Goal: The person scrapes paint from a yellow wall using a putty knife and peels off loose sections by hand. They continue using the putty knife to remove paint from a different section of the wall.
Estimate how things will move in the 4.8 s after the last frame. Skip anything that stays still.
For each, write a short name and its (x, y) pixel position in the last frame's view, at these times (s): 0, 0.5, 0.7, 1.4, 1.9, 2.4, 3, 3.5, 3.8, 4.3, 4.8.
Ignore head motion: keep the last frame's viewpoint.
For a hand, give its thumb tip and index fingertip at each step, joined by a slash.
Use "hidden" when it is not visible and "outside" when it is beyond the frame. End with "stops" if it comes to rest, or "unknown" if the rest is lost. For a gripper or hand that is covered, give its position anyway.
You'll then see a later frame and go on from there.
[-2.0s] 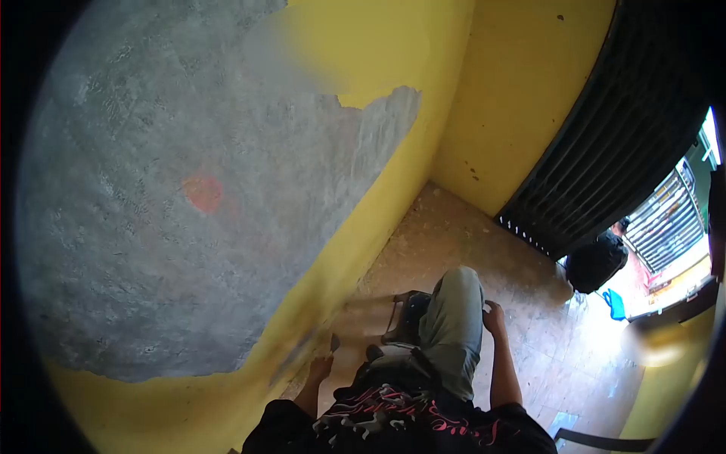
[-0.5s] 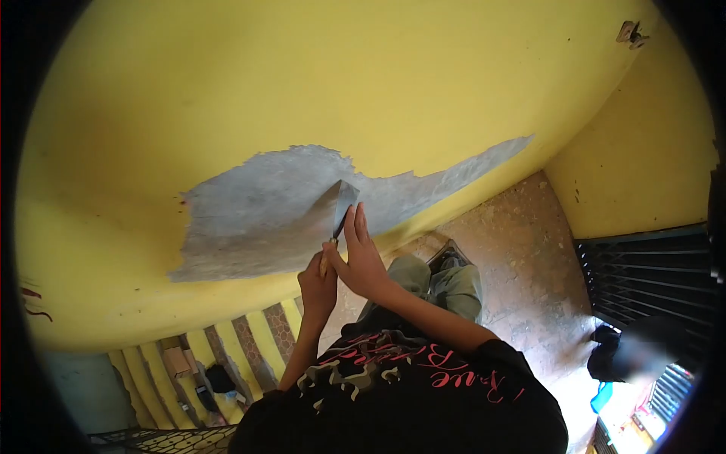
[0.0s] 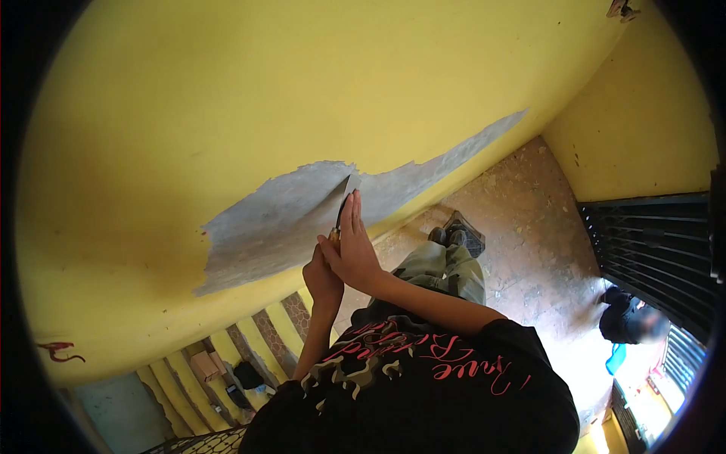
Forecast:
metal putty knife: (344, 207) (349, 197) (356, 196) (349, 201) (346, 197) (363, 177) (342, 189) (346, 185) (364, 175) (343, 190) (360, 181)
left hand: (337, 245)/(334, 242) (339, 252)/(330, 240) (342, 255)/(334, 240) (347, 260)/(336, 247) (348, 259)/(338, 248) (350, 242)/(339, 228) (343, 255)/(331, 240) (338, 254)/(328, 238) (340, 249)/(331, 233) stops
right hand: (324, 237)/(351, 196) (328, 234)/(355, 196) (332, 237)/(360, 195) (330, 244)/(353, 196) (332, 240)/(358, 190) (331, 227)/(363, 177) (323, 236)/(354, 183) (323, 236)/(355, 182) (326, 226)/(364, 176) (322, 237)/(355, 185) (331, 228)/(370, 178)

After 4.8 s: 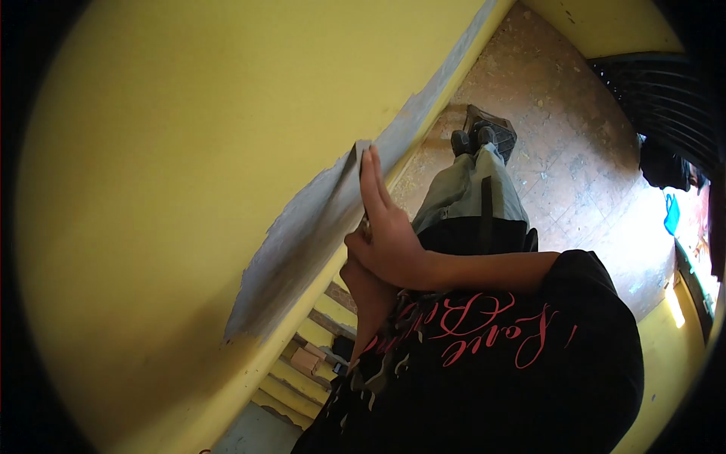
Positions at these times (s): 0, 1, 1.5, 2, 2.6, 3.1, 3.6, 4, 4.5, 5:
metal putty knife: (361, 158) (356, 164) (361, 175) (358, 165) (361, 166) (363, 163) (361, 163) (358, 167) (374, 150) (364, 164)
left hand: (381, 241)/(363, 227) (394, 237)/(375, 224) (389, 231)/(369, 222) (386, 238)/(369, 235) (376, 240)/(357, 233) (408, 245)/(384, 228) (404, 242)/(385, 232) (402, 237)/(380, 226) (414, 227)/(390, 203) (391, 226)/(378, 211)
right hand: (357, 235)/(371, 152) (365, 230)/(373, 150) (364, 218)/(372, 153) (361, 217)/(370, 166) (348, 219)/(366, 163) (376, 219)/(374, 161) (374, 217)/(373, 161) (371, 220)/(369, 163) (377, 191)/(381, 138) (368, 195)/(373, 143)

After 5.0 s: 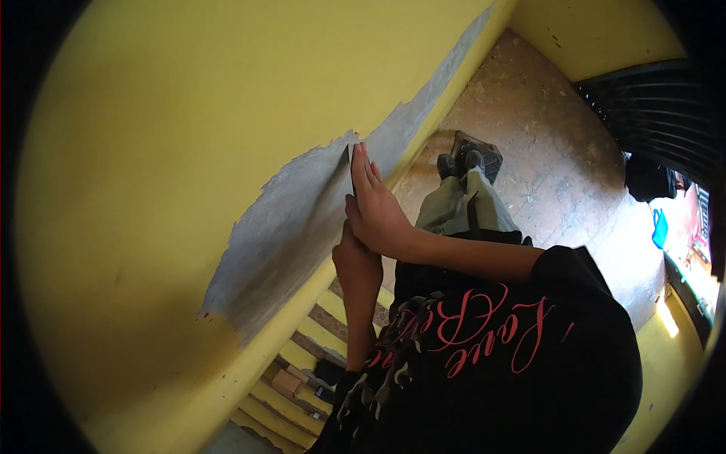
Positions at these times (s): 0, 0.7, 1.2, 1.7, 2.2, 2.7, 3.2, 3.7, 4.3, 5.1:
metal putty knife: (353, 165) (356, 160) (359, 156) (365, 153) (358, 155) (354, 163) (346, 168) (352, 169) (354, 163) (343, 182)
left hand: (377, 226)/(364, 213) (376, 235)/(358, 218) (384, 229)/(373, 225) (399, 222)/(388, 215) (378, 224)/(368, 214) (375, 230)/(363, 212) (381, 238)/(363, 224) (385, 225)/(369, 218) (384, 222)/(364, 210) (386, 238)/(366, 226)
right hand: (355, 193)/(362, 144) (353, 203)/(365, 154) (359, 201)/(366, 147) (369, 193)/(375, 139) (357, 193)/(368, 144) (356, 200)/(372, 148) (354, 212)/(361, 157) (365, 217)/(365, 167) (359, 208)/(364, 159) (363, 224)/(361, 169)

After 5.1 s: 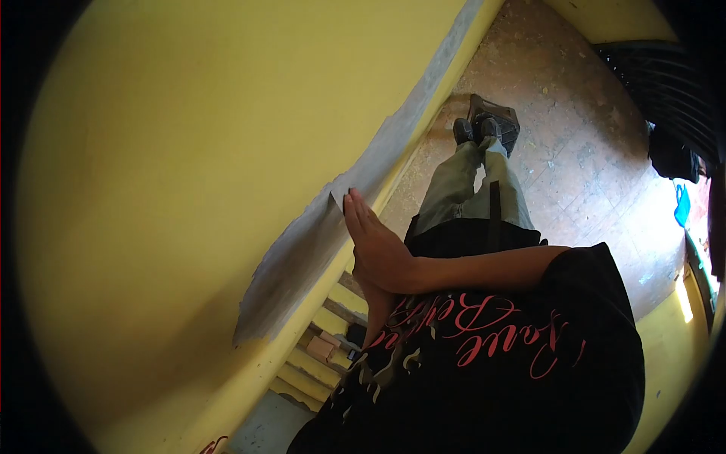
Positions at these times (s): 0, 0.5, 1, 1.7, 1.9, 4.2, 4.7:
metal putty knife: (340, 201) (339, 195) (362, 146) (347, 183) (341, 191) (347, 178) (347, 173)
left hand: (387, 247)/(368, 235) (378, 243)/(355, 227) (384, 227)/(364, 204) (382, 241)/(364, 230) (376, 240)/(359, 229) unknown
right hand: (362, 243)/(353, 194) (352, 245)/(348, 194) (356, 212)/(366, 156) (353, 238)/(354, 186) (350, 233)/(351, 183) (354, 224)/(356, 170) (355, 221)/(356, 168)

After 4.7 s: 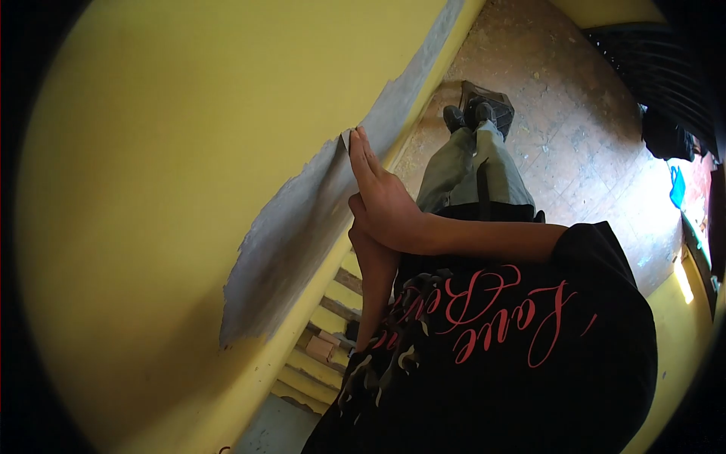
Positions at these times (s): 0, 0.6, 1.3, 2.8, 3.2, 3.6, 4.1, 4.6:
metal putty knife: (347, 143) (345, 158) (345, 156) (367, 118) (353, 140) (358, 132) (357, 147) (342, 153)
left hand: (394, 208)/(376, 199) (395, 212)/(365, 193) (397, 211)/(369, 192) (399, 193)/(384, 183) (399, 193)/(377, 182) (405, 187)/(383, 178) (397, 195)/(377, 183) (383, 210)/(362, 196)
right hand: (358, 196)/(358, 135) (362, 202)/(360, 145) (363, 199)/(356, 141) (367, 170)/(376, 114) (367, 185)/(365, 126) (372, 172)/(372, 114) (368, 183)/(369, 128) (350, 197)/(353, 144)

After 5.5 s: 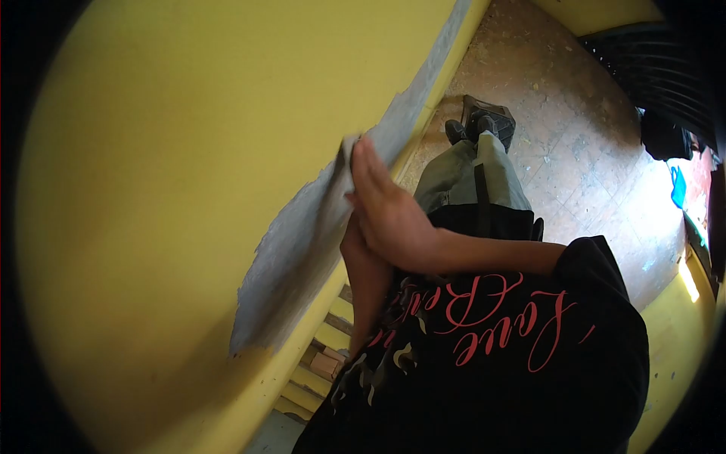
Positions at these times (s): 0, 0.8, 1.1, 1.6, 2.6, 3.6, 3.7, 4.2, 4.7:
metal putty knife: (351, 152) (351, 156) (351, 162) (347, 160) (358, 145) (350, 174) (349, 173) (353, 170) (368, 181)
left hand: (388, 211)/(371, 195) (385, 223)/(370, 209) (379, 218)/(366, 205) (386, 224)/(377, 216) (396, 212)/(380, 201) (387, 212)/(379, 207) (386, 207)/(379, 203) (390, 208)/(385, 205) (391, 202)/(393, 223)
right hand: (355, 197)/(358, 145) (333, 217)/(358, 153) (334, 213)/(358, 150) (340, 213)/(364, 152) (347, 200)/(371, 137) (345, 223)/(361, 158) (344, 218)/(363, 155) (354, 213)/(366, 149) (394, 155)/(408, 164)

